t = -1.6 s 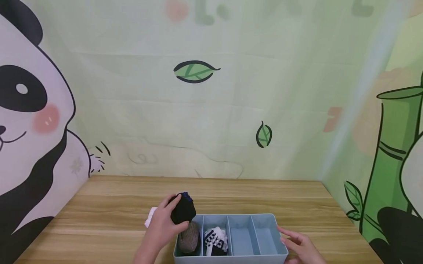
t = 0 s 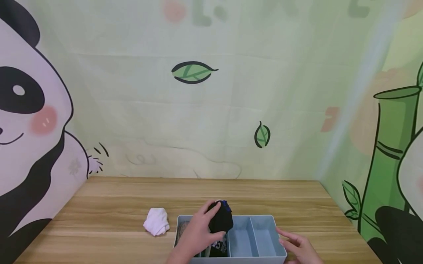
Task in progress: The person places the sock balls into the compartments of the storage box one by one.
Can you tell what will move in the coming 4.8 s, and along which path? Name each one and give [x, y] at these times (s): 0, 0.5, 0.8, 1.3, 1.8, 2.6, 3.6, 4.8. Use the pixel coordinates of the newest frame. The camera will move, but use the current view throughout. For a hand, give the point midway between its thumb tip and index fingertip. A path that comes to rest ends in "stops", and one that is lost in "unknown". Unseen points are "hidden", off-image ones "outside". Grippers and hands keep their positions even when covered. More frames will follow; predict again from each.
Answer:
black sock ball with blue trim: [220, 217] [231, 224] [237, 228] [242, 235] [242, 237] stops
left hand: [220, 209] [231, 216] [237, 220] [242, 226] [242, 230] [239, 228] [223, 219] [202, 206]

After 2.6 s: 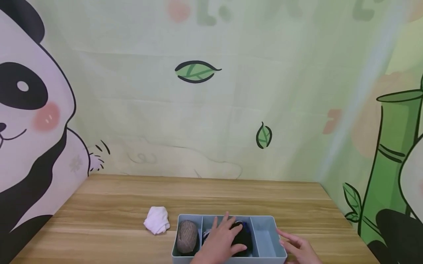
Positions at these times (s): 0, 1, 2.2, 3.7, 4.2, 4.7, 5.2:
left hand: [239, 228] [223, 219] [203, 206] [175, 203] [169, 203] [164, 203] [164, 206]

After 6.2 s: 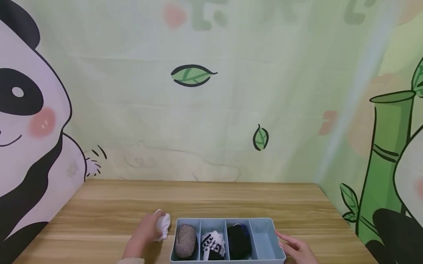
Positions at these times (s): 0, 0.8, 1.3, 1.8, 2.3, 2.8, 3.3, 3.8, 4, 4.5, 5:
white sock ball: [160, 225] [161, 229] [160, 225] [158, 219] [159, 212] [164, 207] [175, 206] [191, 208] [198, 211] [212, 214] [226, 221]
left hand: [165, 217] [165, 221] [161, 216] [160, 212] [161, 205] [165, 201] [176, 200] [190, 203] [196, 205] [210, 208] [222, 213]

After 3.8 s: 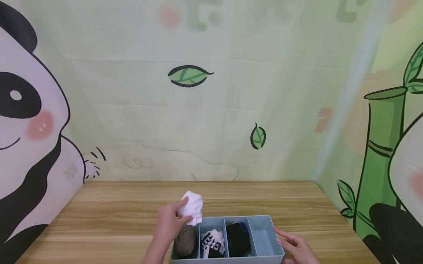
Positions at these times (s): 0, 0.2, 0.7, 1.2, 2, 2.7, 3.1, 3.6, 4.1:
white sock ball: [190, 208] [197, 210] [211, 212] [225, 219] [250, 227] [261, 229] [264, 232] [262, 241] [262, 241]
left hand: [190, 202] [195, 204] [209, 207] [221, 211] [245, 218] [256, 220] [258, 223] [257, 224] [246, 218]

